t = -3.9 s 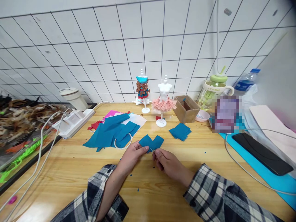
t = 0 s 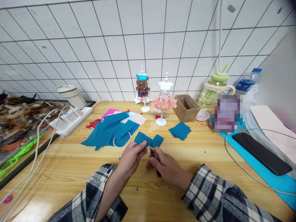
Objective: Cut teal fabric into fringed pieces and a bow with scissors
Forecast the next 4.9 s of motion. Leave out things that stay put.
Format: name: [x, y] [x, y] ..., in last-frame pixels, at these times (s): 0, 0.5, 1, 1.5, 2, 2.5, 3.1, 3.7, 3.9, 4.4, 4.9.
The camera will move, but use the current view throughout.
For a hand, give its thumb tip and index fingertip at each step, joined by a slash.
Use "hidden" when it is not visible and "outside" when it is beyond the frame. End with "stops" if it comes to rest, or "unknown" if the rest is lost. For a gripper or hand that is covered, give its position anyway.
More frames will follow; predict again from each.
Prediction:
small dark scissors: [154, 159] [154, 160] [155, 160] [155, 157] [153, 152] stops
left hand: [147, 142]/[145, 144] [150, 144]/[148, 148] [150, 144]/[148, 147] [148, 142]/[146, 143] [148, 143]/[149, 143] [151, 146]/[154, 144] [152, 146]/[153, 145] [149, 145]/[151, 144] [148, 144]/[149, 143] [149, 145]/[151, 143] [151, 146]/[153, 144]
right hand: [150, 159]/[150, 159] [150, 158]/[150, 159] [151, 158]/[151, 161] [152, 155]/[153, 161] [155, 150]/[155, 160] stops

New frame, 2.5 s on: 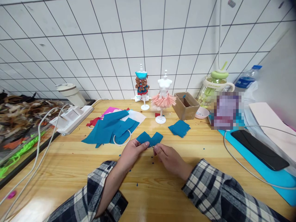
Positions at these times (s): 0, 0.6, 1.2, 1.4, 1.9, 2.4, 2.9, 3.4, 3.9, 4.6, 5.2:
small dark scissors: [154, 149] [154, 149] [155, 148] [154, 148] [154, 148] [154, 148] [154, 149] [155, 148] [163, 148] [164, 146] [153, 147]
left hand: [151, 143]/[153, 141] [151, 143]/[153, 142] [149, 142]/[151, 141] [148, 141]/[149, 140] [149, 141]/[151, 140] [151, 143]/[153, 141] [150, 144]/[153, 139] [150, 143]/[152, 139] [153, 143]/[153, 142] [156, 144]/[155, 144] [147, 140]/[146, 140]
right hand: [155, 146]/[156, 156] [154, 146]/[156, 155] [154, 146]/[156, 154] [155, 145]/[156, 154] [154, 146]/[155, 155] [154, 147]/[156, 156] [154, 146]/[158, 156] [154, 146]/[158, 157] [152, 150]/[154, 150] [155, 148]/[156, 149] [155, 146]/[153, 152]

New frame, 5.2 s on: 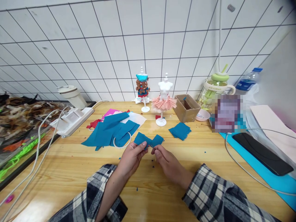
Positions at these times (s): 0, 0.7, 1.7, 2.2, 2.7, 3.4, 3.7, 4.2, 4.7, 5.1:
small dark scissors: [154, 150] [155, 158] [156, 159] [154, 152] [154, 153] [154, 153] [155, 154] [155, 155] stops
left hand: [148, 143]/[146, 144] [151, 146]/[151, 147] [150, 146]/[150, 144] [148, 144]/[147, 143] [150, 147]/[151, 143] [150, 147]/[152, 143] [151, 147]/[152, 143] [149, 145]/[150, 141] [150, 146]/[151, 144] [151, 147]/[151, 146]
right hand: [156, 150]/[154, 155] [152, 155]/[153, 160] [152, 155]/[154, 161] [155, 152]/[154, 158] [154, 152]/[155, 159] [154, 152]/[156, 160] [154, 152]/[157, 160] [154, 152]/[157, 162] [153, 153]/[155, 160] [153, 153]/[154, 160]

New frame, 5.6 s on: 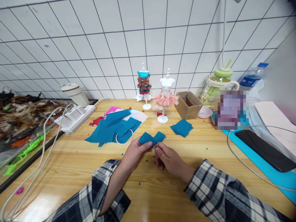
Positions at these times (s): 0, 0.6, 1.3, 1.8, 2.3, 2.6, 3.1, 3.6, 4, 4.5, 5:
small dark scissors: [157, 152] [157, 152] [157, 151] [157, 148] [158, 148] [157, 148] [158, 148] [158, 148] [158, 147] [158, 147] [163, 146]
right hand: [155, 148]/[157, 156] [154, 149]/[154, 155] [154, 149]/[157, 156] [158, 145]/[157, 152] [157, 144]/[158, 153] [157, 146]/[160, 154] [157, 146]/[160, 155] [158, 146]/[161, 155] [157, 146]/[161, 155] [157, 146]/[162, 155] [157, 149]/[162, 152]

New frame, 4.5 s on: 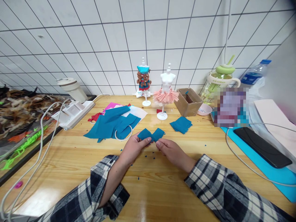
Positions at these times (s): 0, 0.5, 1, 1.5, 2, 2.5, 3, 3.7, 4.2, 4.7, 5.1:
small dark scissors: [157, 144] [162, 142] [164, 141] [165, 142] [156, 142] [156, 146] stops
right hand: [156, 142]/[161, 151] [156, 145]/[161, 149] [156, 145]/[158, 147] [156, 145]/[158, 146] [159, 144]/[157, 147] [155, 144]/[157, 151] [155, 144]/[156, 151] [155, 144]/[157, 152] [156, 142]/[155, 148] [156, 144]/[155, 151] [155, 144]/[156, 151]

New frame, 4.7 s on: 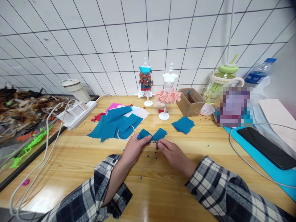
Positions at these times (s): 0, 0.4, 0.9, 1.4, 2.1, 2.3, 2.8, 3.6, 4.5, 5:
left hand: [152, 136]/[151, 133] [153, 139]/[153, 137] [154, 139]/[153, 137] [154, 139]/[154, 138] [153, 138]/[153, 137] [153, 137]/[153, 136] [153, 137]/[153, 133] [153, 138]/[153, 137] [152, 137]/[152, 136] [155, 140]/[152, 142]
right hand: [158, 144]/[158, 151] [158, 144]/[158, 151] [158, 143]/[159, 152] [158, 144]/[160, 152] [157, 145]/[159, 152] [156, 145]/[158, 152] [156, 145]/[157, 151] [156, 145]/[157, 152] [161, 140]/[159, 147] [158, 142]/[164, 152]

